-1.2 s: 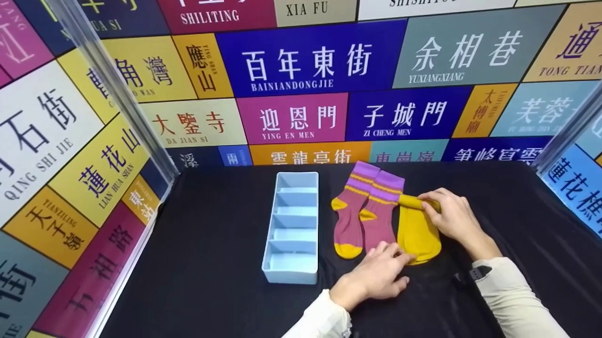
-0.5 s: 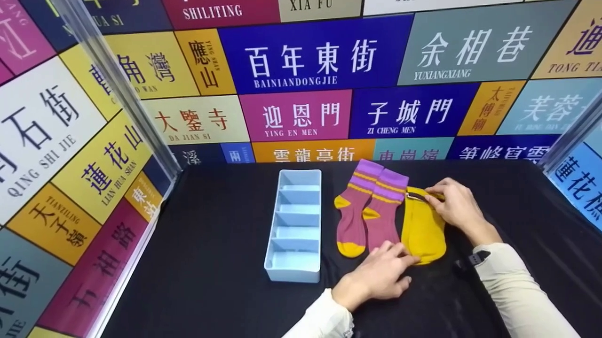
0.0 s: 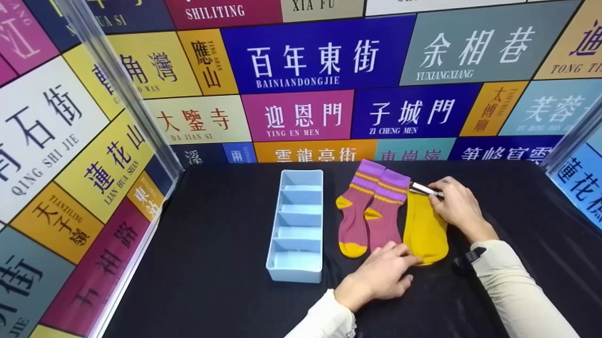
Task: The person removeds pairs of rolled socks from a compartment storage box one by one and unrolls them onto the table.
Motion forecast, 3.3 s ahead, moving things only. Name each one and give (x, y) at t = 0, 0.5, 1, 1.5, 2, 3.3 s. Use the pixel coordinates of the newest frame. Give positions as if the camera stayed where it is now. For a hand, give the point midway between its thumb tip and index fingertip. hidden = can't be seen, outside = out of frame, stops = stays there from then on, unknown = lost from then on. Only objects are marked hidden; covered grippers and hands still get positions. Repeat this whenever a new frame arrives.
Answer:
yellow sock with black-and-white striped cuff: (426, 226) (426, 224) (428, 222) (429, 221) (433, 222) (451, 218)
right hand: (435, 188) (433, 184) (439, 177) (442, 183) (449, 184) (478, 214)

